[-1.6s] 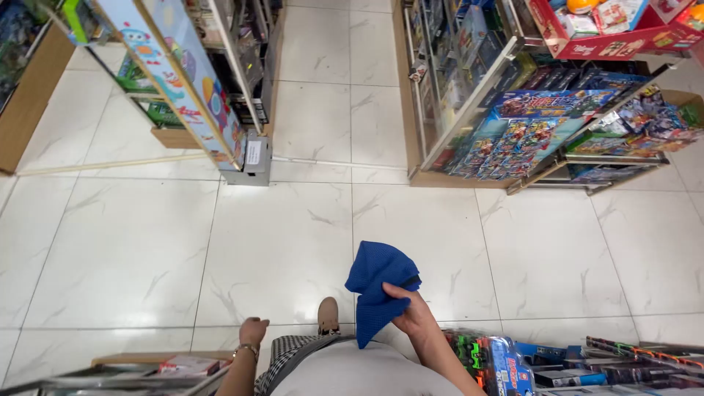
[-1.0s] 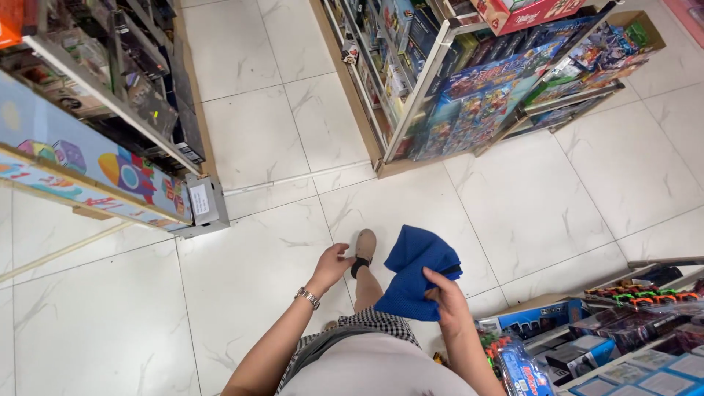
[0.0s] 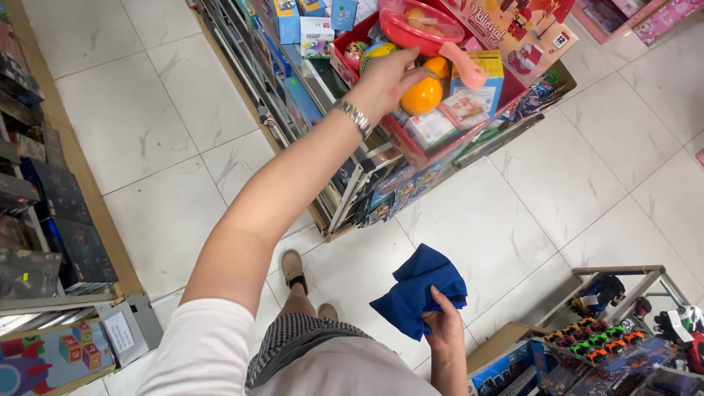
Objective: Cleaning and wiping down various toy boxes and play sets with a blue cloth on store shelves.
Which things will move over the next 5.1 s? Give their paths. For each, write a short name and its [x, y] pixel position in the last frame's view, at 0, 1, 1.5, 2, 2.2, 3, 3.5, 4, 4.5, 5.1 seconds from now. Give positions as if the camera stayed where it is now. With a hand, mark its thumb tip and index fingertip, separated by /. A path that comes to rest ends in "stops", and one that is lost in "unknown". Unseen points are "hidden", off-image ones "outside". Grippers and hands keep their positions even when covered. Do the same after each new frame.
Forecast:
blue cloth: [419, 289] [411, 234] [444, 129] [269, 96] [276, 49] [332, 67] [294, 193] [317, 189] [326, 195] [371, 207]
pink toy frying pan set: [420, 22] [427, 31] [313, 81] [281, 101] [268, 115] [282, 127] [284, 70] [311, 13] [324, 20] [310, 6]
orange toy egg: [421, 93] [421, 93] [421, 93] [421, 93] [421, 93] [421, 93] [421, 93] [421, 93] [421, 93] [359, 138]
left hand: [413, 48]/[416, 55] [434, 77]/[441, 80] [266, 119]/[266, 151] [254, 184]/[255, 179] [257, 184]/[254, 179] [256, 207]/[265, 211] [253, 156]/[254, 148] [266, 47]/[260, 35] [282, 54]/[280, 17] [343, 153]/[370, 114]
right hand: [435, 290]/[427, 282] [427, 240]/[429, 225] [438, 144]/[455, 135] [255, 166]/[226, 102] [278, 116]/[264, 44] [364, 110]/[317, 89] [336, 155]/[311, 142] [356, 182]/[337, 167] [362, 192]/[345, 180] [411, 213]/[392, 192]

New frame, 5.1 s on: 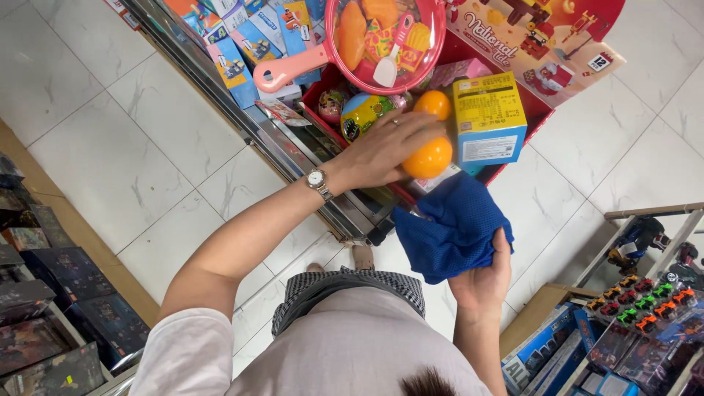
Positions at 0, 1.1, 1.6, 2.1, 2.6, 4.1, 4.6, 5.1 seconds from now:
blue cloth: [451, 227] [390, 204] [416, 204] [395, 244] [476, 230] [471, 217] [397, 190] [389, 210]
orange toy egg: [427, 154] [298, 217] [328, 251] [354, 199] [450, 93] [435, 107] stops
green and yellow toy egg: [366, 117] [366, 117] [366, 117] [366, 117] [366, 117] [371, 151] [355, 203] [332, 232]
left hand: [411, 174]/[444, 131] [359, 204]/[338, 166] [399, 242]/[374, 177] [395, 223]/[339, 159] [456, 129]/[419, 66] [392, 173]/[341, 125] [369, 210]/[347, 175] [299, 226]/[336, 199]
right hand: [503, 231]/[470, 206] [369, 230]/[389, 203] [391, 255]/[415, 172] [383, 231]/[386, 207] [473, 231]/[478, 208] [485, 221]/[482, 193] [372, 232]/[398, 173] [397, 213]/[372, 188]

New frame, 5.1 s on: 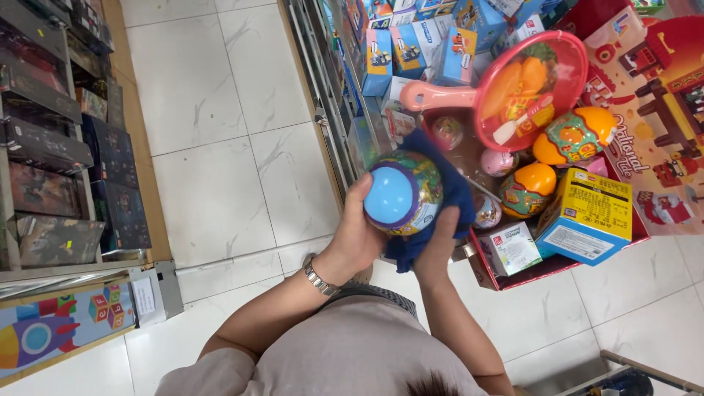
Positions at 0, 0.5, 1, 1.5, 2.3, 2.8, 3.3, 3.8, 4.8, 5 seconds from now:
blue cloth: [445, 204] [421, 196] [561, 272] [573, 272] [572, 277] [509, 257] [436, 233] [341, 210] [337, 169] [382, 232]
green and yellow toy egg: [401, 192] [388, 163] [504, 135] [490, 196] stops
yellow and blue box: [587, 216] [587, 216] [587, 216] [587, 216] [582, 191] [512, 192] [382, 217] [274, 222] [268, 252] [291, 262]
left hand: [367, 177]/[404, 172] [407, 198]/[343, 147] [480, 183]/[478, 109] [550, 211]/[576, 143] [547, 243]/[593, 196] [464, 248]/[510, 217] [403, 282]/[325, 171] [338, 244]/[291, 199] [319, 267]/[274, 211] [316, 284]/[283, 218]
right hand: [456, 207]/[436, 179] [405, 210]/[439, 172] [582, 281]/[594, 264] [596, 280]/[603, 267] [600, 284]/[606, 264] [586, 228]/[567, 171] [473, 188]/[442, 159] [344, 282]/[362, 182] [328, 185]/[321, 148] [364, 175]/[337, 177]

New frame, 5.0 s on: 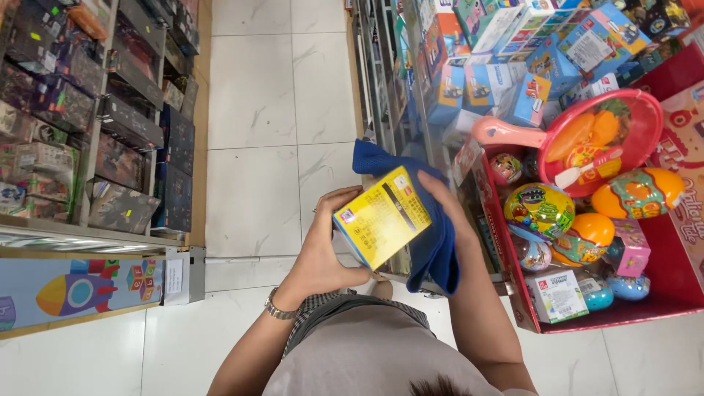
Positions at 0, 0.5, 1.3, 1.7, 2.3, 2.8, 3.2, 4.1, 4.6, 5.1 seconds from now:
blue cloth: [431, 229] [433, 254] [460, 300] [452, 285] [448, 287] [493, 269] [419, 184] [433, 208] [416, 230] [400, 244]
yellow and blue box: [382, 218] [411, 197] [666, 253] [686, 268] stops
small blue box with orange figure: [528, 99] [528, 99] [528, 99] [525, 91] [523, 84] [431, 105] [403, 162] [398, 190] [409, 201] [562, 102]
left hand: [371, 262]/[356, 195] [381, 258]/[375, 184] [581, 287]/[602, 211] [536, 124]/[537, 65] [504, 89]/[495, 79] [391, 105]/[412, 105] [398, 191]/[392, 156] [384, 216]/[383, 179] [385, 229]/[394, 193] [508, 122]/[532, 81]
right hand: [423, 174]/[396, 175] [441, 206]/[436, 183] [440, 271]/[463, 254] [471, 249]/[436, 246] [468, 249]/[430, 248] [531, 253]/[498, 224] [403, 207]/[426, 165] [457, 182]/[442, 172] [427, 197]/[419, 203] [424, 232]/[404, 234]

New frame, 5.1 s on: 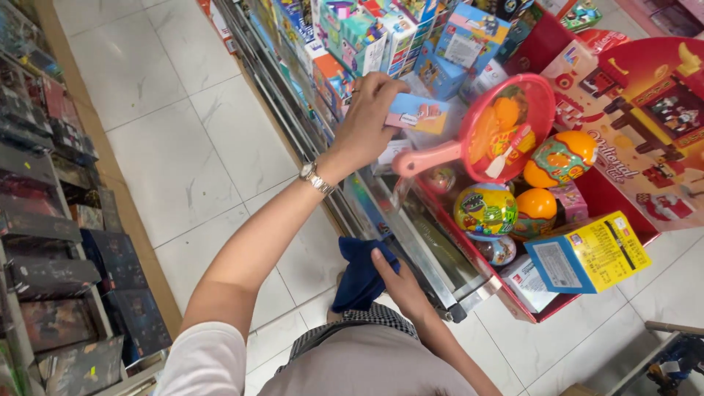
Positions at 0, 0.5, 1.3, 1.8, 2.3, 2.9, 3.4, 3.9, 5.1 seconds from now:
blue cloth: [361, 273] [362, 269] [361, 272] [369, 213] [359, 198] [353, 237] [296, 186] [289, 176] [354, 202]
small blue box with orange figure: [418, 113] [435, 57] stops
small blue box with dark vehicle: hidden hidden [326, 144] [327, 200] [318, 238] [315, 210] hidden hidden [411, 71]
left hand: [401, 127]/[402, 86] [398, 100]/[413, 67] [331, 154]/[317, 139] [341, 211]/[329, 188] [357, 245]/[325, 207] [337, 226]/[316, 201] [298, 215]/[284, 186] [295, 210]/[287, 178] [397, 90]/[418, 56]
right hand: [377, 253]/[362, 260] [376, 253]/[365, 261] [382, 258]/[374, 263] [367, 238]/[371, 205] [375, 210]/[353, 200] [365, 215]/[351, 207] [282, 216]/[279, 184] [275, 201]/[280, 162] [370, 189]/[359, 193]

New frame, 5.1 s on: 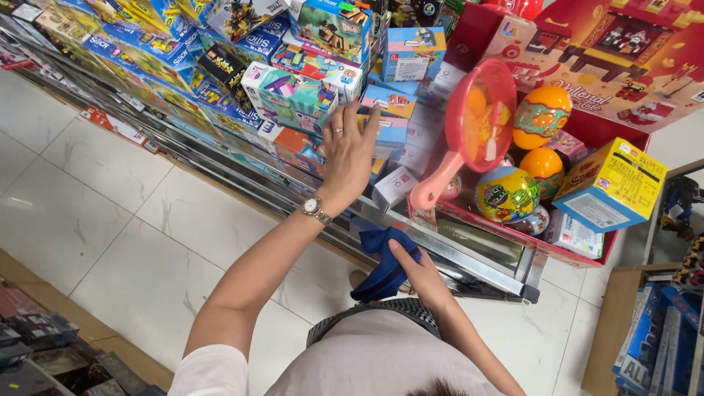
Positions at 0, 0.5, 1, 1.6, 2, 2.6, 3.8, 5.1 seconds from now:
blue cloth: [385, 262] [381, 267] [385, 271] [318, 267] [332, 314] [371, 272] [389, 291] [401, 274]
small blue box with dark vehicle: [387, 133] [423, 155] [423, 155] [423, 155] [423, 155] [423, 155] [423, 155] hidden
small blue box with grey figure: [414, 53] [453, 57] [420, 130] [335, 271] [285, 354] [290, 370] [344, 334] [467, 92]
left hand: [369, 143]/[375, 105] [426, 60]/[437, 20] [414, 147]/[397, 106] [325, 272]/[303, 255] [327, 304]/[303, 282] [345, 308]/[312, 293] [365, 294]/[332, 284] [460, 108]/[465, 78]
right hand: [394, 243]/[383, 249] [389, 249]/[383, 254] [399, 253]/[388, 252] [322, 295]/[304, 252] [325, 302]/[306, 265] [360, 225]/[346, 215] [367, 246]/[342, 250] [400, 238]/[386, 249]

